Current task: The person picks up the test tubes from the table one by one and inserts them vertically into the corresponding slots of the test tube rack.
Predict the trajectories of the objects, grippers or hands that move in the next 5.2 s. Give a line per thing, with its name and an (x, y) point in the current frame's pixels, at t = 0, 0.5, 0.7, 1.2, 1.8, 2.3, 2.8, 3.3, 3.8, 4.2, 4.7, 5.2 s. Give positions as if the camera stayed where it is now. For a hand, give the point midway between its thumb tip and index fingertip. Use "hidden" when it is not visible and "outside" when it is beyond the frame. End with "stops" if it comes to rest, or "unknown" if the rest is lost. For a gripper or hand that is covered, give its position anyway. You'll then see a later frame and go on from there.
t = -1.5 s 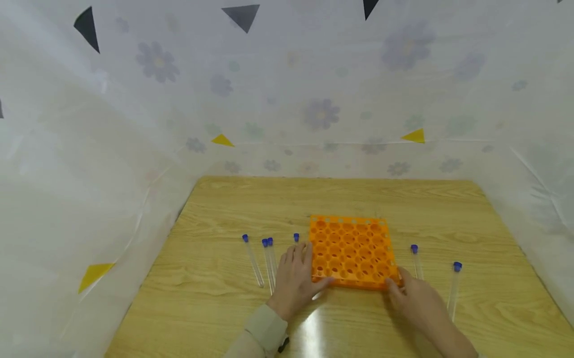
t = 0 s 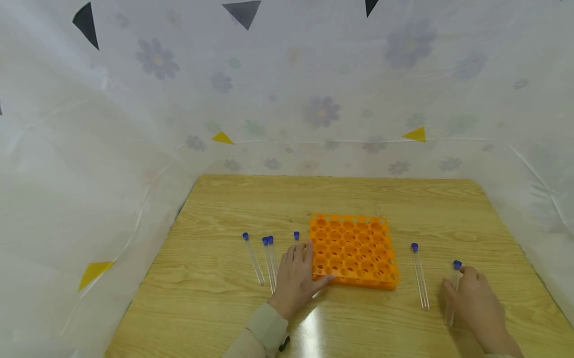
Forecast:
clear test tube with blue cap: (453, 293) (453, 293) (453, 292) (454, 289) (452, 274) (443, 262) (435, 253) (420, 251) (407, 256) (402, 259) (398, 264) (397, 267)
right hand: (457, 277) (457, 283) (456, 286) (456, 287) (455, 272) (446, 261) (434, 253) (420, 253) (409, 258) (405, 263) (403, 268) (401, 270)

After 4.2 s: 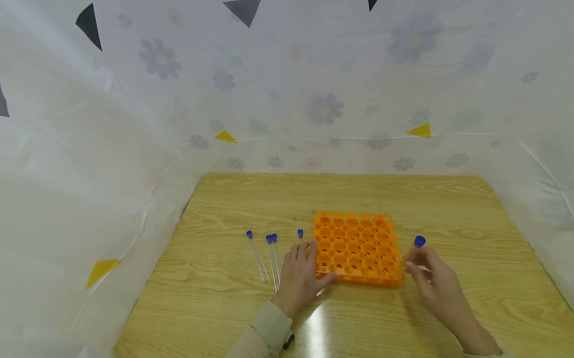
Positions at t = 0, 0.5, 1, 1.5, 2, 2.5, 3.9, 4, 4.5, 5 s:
right hand: (410, 261) (407, 266) (406, 268) (406, 269) (413, 266) (430, 260) (430, 271) (431, 272) (430, 276) (429, 269)

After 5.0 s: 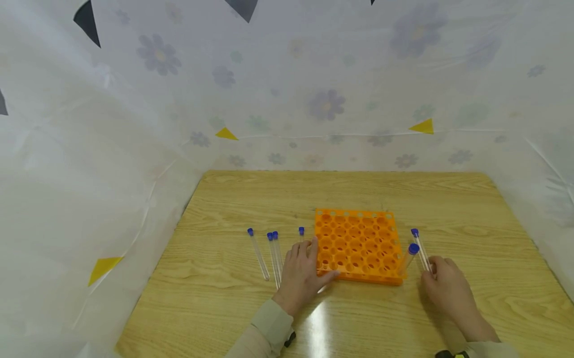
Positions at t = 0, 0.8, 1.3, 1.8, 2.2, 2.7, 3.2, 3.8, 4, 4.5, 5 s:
clear test tube with blue cap: (425, 262) (419, 246) (416, 240) (406, 242) (402, 246) stops
right hand: (431, 267) (423, 250) (418, 246) (409, 248) (406, 252) (405, 253) (405, 254) (404, 255) (406, 256) (408, 262) (405, 267)

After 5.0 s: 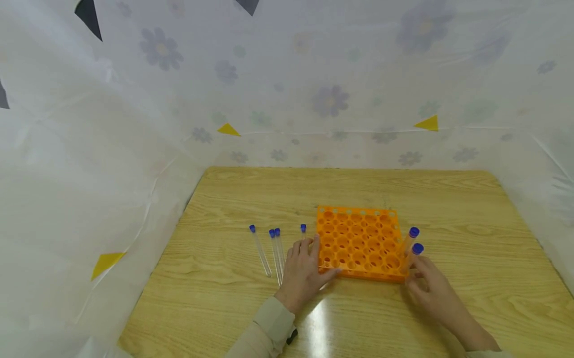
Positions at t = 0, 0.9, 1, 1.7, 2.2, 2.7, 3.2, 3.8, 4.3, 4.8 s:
clear test tube with blue cap: (304, 234) (304, 234) (304, 234) (304, 234) (304, 234) (304, 234) (314, 247) (312, 248) (310, 236) (333, 211)
left hand: (332, 251) (333, 251) (333, 251) (332, 251) (306, 241) (307, 241) (310, 245) (307, 245) (304, 235) (319, 214)

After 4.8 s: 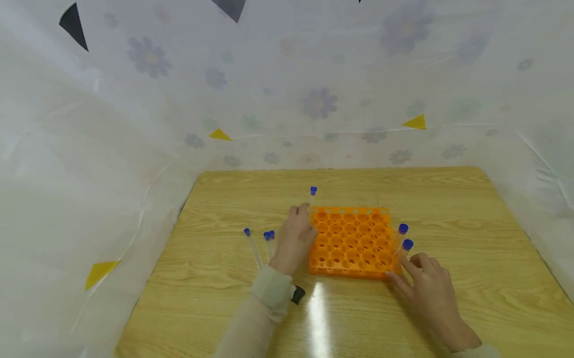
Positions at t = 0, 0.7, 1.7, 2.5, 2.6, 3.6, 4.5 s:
clear test tube with blue cap: (309, 215) (346, 211) (383, 217) (386, 224) (386, 225) (390, 227) (391, 227)
left hand: (312, 215) (351, 213) (393, 218) (395, 224) (395, 225) (396, 228) (348, 213)

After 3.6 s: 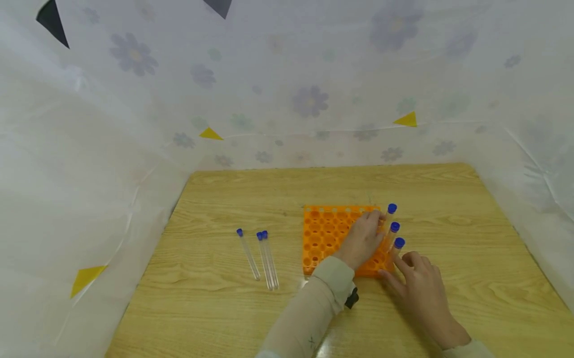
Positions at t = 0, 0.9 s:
left hand: (388, 226) (340, 212)

